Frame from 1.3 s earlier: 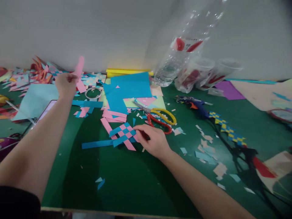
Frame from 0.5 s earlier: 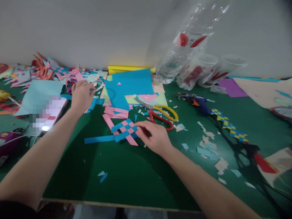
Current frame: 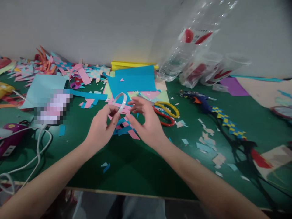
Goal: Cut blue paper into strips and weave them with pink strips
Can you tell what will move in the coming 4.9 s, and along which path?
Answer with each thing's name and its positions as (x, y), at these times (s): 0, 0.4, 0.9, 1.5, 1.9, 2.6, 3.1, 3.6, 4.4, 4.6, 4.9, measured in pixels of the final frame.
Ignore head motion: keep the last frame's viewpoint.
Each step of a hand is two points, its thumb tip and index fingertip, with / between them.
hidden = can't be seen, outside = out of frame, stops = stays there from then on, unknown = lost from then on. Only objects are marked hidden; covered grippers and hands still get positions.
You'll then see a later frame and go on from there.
thin white tape roll: (119, 103) (126, 117) (120, 113) (127, 114) (121, 116) (127, 113) (120, 116) (118, 117) stops
left hand: (118, 114)/(120, 115) (128, 131)/(126, 131) (123, 124)/(121, 127) (123, 127)/(128, 125) (123, 125)/(122, 123) (120, 124)/(124, 110) (122, 124)/(122, 111) (121, 126)/(127, 117) (120, 128)/(130, 119) stops
right hand: (127, 116)/(130, 100) (134, 114)/(131, 108) (123, 130)/(123, 122) (137, 121)/(132, 103) (129, 129)/(122, 119) (142, 118)/(136, 103) (128, 126)/(122, 122) (127, 124)/(124, 120) (127, 126)/(121, 126) stops

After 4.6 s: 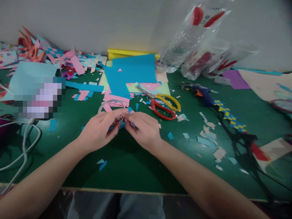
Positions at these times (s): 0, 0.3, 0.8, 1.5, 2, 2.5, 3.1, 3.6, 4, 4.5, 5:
thin white tape roll: (112, 110) (112, 110) (111, 111) (113, 112) (114, 105) (113, 109) (111, 112) (109, 112) (98, 96) (95, 76) (95, 76)
pink and blue paper weave: (124, 124) (124, 124) (124, 124) (124, 124) (124, 124) (124, 124) (124, 124) (124, 124) (124, 124) (124, 124) (130, 118)
left hand: (117, 123)/(127, 112) (117, 122)/(127, 112) (117, 123)/(128, 114) (115, 119)/(124, 111) (118, 122)/(121, 121) (117, 119)/(118, 123) (117, 119)/(116, 124) (117, 119)/(115, 125) (99, 102)/(102, 107) (104, 104)/(110, 94) (124, 131)/(127, 126)
right hand: (126, 118)/(119, 120) (125, 119)/(119, 119) (127, 119)/(120, 120) (126, 121)/(119, 118) (126, 116)/(126, 115) (128, 114)/(126, 116) (124, 120)/(121, 122) (124, 121)/(119, 126) (126, 129)/(120, 139) (135, 105)/(134, 105) (135, 108)/(133, 98)

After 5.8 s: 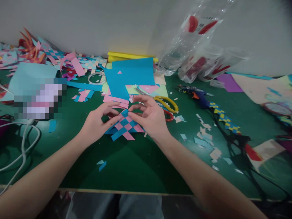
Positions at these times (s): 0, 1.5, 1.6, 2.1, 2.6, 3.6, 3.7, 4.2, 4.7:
pink and blue paper weave: (124, 125) (119, 130) (119, 130) (120, 131) (120, 133) (120, 130) stops
left hand: (121, 117)/(122, 106) (120, 118)/(121, 115) (120, 118)/(122, 115) (121, 119)/(123, 114) (122, 120)/(123, 115) (121, 120)/(120, 115) (122, 121)/(120, 117) (121, 120)/(120, 113) (119, 118)/(118, 113)
right hand: (129, 114)/(133, 99) (127, 118)/(122, 113) (127, 119)/(121, 116) (131, 120)/(123, 126) (129, 120)/(123, 126) (130, 118)/(126, 124) (130, 118)/(126, 124) (123, 119)/(122, 117) (124, 118)/(125, 121)

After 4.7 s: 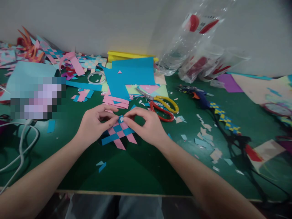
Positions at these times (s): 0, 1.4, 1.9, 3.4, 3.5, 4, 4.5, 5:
pink and blue paper weave: (120, 130) (119, 133) (121, 135) (122, 114) (125, 113) (119, 109) (121, 111) (122, 111)
left hand: (119, 118)/(118, 113) (122, 119)/(121, 121) (122, 121)/(120, 124) (118, 114)/(114, 116) (120, 117)/(116, 118) (124, 125)/(121, 125) stops
right hand: (124, 118)/(125, 121) (122, 123)/(122, 126) (122, 124)/(123, 127) (126, 121)/(119, 118) (124, 121)/(121, 121) (124, 123)/(123, 127) (126, 122)/(122, 127) (126, 122)/(124, 127)

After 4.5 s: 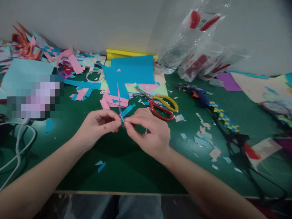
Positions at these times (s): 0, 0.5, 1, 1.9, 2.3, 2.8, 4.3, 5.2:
pink and blue paper weave: (121, 109) (122, 110) (128, 112) (129, 111) (126, 111) (123, 113) (122, 131) (119, 132)
left hand: (123, 123)/(121, 124) (125, 124)/(122, 125) (123, 121)/(119, 122) (124, 124)/(122, 123) (124, 124)/(122, 123) (117, 114)/(114, 116) (122, 120)/(120, 124) (119, 118)/(120, 119)
right hand: (126, 121)/(122, 126) (126, 122)/(124, 126) (129, 119)/(127, 125) (129, 122)/(130, 131) (127, 121)/(127, 130) (129, 121)/(122, 114) (120, 125)/(121, 125) (120, 122)/(121, 123)

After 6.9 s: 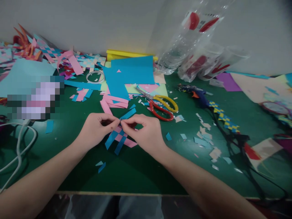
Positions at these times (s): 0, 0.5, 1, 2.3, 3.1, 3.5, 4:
left hand: (120, 122)/(122, 124) (120, 120)/(123, 122) (120, 123)/(122, 126) (120, 121)/(121, 125) (122, 123)/(119, 127) (121, 122)/(122, 127) (119, 115)/(120, 125)

